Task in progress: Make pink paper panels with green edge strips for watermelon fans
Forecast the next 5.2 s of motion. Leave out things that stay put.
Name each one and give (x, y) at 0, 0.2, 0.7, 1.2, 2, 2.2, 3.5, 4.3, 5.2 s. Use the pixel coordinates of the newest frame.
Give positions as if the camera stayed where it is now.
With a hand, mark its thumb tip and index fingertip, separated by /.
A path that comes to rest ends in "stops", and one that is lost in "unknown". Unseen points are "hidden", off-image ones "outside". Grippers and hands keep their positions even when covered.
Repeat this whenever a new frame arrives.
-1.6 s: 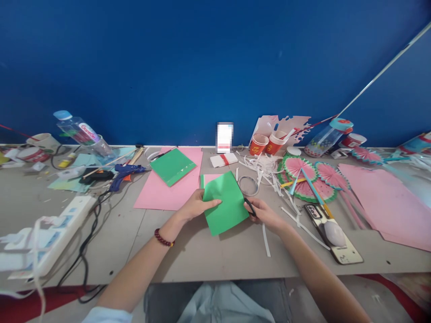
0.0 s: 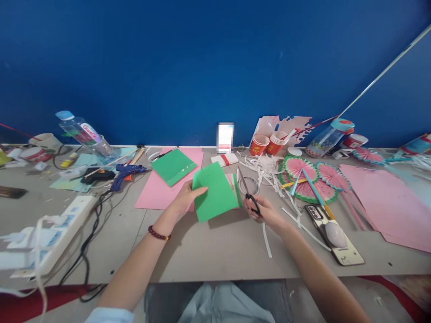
green paper sheet: (215, 192) (190, 176) (178, 171) stops
black-handled scissors: (249, 196) (250, 195) (260, 192) (262, 193) stops
pink paper panel with green edges: (232, 185) (232, 185) (232, 185) (232, 185) (232, 185) (232, 185) (232, 185) (224, 189) (220, 189)
thin light green paper strip: hidden (218, 189) (218, 189) (218, 189) (218, 189) (218, 189) (224, 188) (234, 192) (233, 195)
left hand: (208, 188)/(207, 182) (183, 174)/(181, 171) (177, 171)/(162, 158) (209, 188)/(211, 189) (207, 187)/(207, 192) (211, 189)/(211, 193) (219, 197)/(223, 189) (217, 196)/(223, 192) (221, 217)/(227, 215)
right hand: (248, 199)/(251, 208) (248, 199)/(252, 207) (257, 193)/(264, 202) (260, 193)/(268, 198) (246, 197)/(241, 194) (228, 196)/(223, 193) (230, 181)/(231, 183) (238, 184)/(242, 185) (232, 200)/(236, 203)

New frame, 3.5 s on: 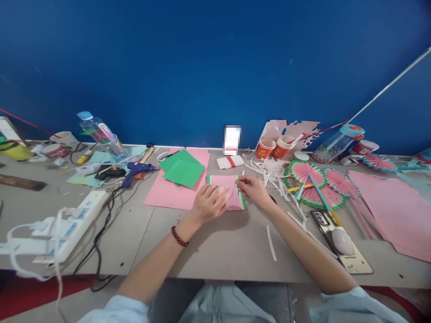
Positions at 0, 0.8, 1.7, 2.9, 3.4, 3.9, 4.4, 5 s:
thin light green paper strip: (231, 189) (240, 193) stops
left hand: (225, 197)/(229, 190) (223, 197)/(229, 193) (227, 217)/(232, 216) (227, 218)/(233, 214) stops
right hand: (236, 183)/(237, 185) (244, 186)/(248, 187) (238, 201)/(241, 204) stops

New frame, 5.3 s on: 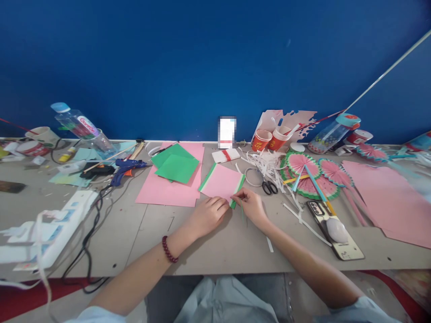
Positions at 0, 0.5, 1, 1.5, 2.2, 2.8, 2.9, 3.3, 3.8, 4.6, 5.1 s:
right hand: (233, 197)/(235, 199) (233, 197)/(235, 200) (233, 197)/(235, 200) (233, 195)/(235, 198) (234, 193)/(237, 197) (234, 192)/(237, 197) (234, 192)/(237, 196) (235, 191)/(238, 193) (234, 188)/(241, 191) stops

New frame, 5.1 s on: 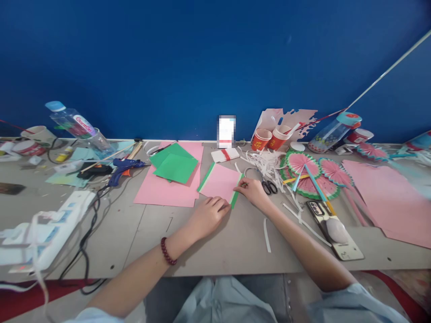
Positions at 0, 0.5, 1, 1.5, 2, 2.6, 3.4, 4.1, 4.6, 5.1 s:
left hand: (220, 213)/(231, 208) (220, 213)/(230, 209) (220, 213)/(230, 209) (219, 214)/(231, 209) (219, 213)/(231, 209) (219, 213)/(231, 209) (222, 213)/(230, 207) (238, 211)/(235, 199) (239, 217)/(233, 207) (234, 211)/(235, 205)

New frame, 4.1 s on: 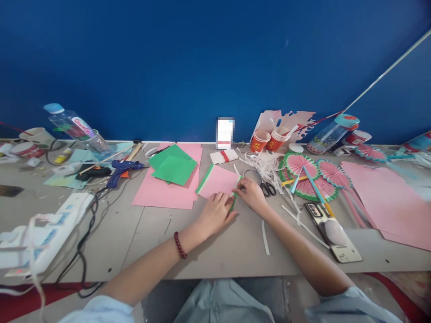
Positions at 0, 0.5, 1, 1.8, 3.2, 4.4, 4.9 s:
pink paper panel with green edges: (219, 186) (219, 186) (219, 186) (219, 186) (219, 191) (219, 192) (217, 199)
left hand: (237, 213)/(234, 201) (237, 219)/(232, 209) (233, 213)/(234, 207) (231, 213)/(233, 211) (235, 213)/(237, 210) (235, 214)/(237, 210) (236, 216)/(239, 213)

